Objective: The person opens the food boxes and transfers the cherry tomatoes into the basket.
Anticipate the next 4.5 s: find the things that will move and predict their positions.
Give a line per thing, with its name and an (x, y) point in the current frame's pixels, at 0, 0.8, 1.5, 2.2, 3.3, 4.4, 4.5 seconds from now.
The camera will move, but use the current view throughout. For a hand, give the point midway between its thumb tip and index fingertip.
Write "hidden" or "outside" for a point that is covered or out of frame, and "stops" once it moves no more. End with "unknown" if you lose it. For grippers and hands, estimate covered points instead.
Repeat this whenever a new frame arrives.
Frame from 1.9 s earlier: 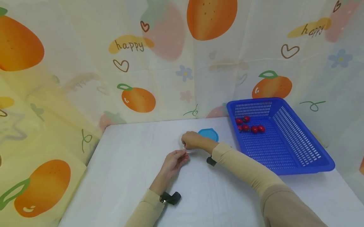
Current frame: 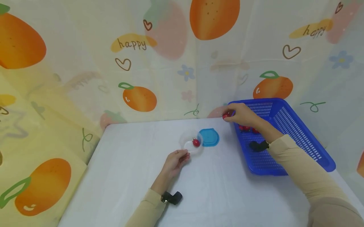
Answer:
red cherry tomato: (226, 115) (241, 128) (247, 137) stops
right hand: (219, 117) (238, 132) (237, 133) (226, 115) (187, 133) (186, 143) (186, 143)

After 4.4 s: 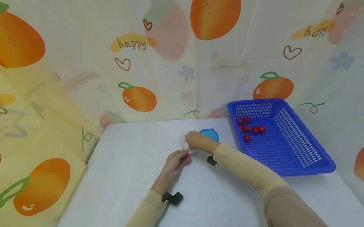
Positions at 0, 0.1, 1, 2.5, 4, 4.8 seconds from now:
red cherry tomato: hidden hidden hidden (196, 130) (246, 112) (268, 125)
right hand: (186, 143) (186, 144) (187, 144) (191, 133) (241, 113) (263, 125)

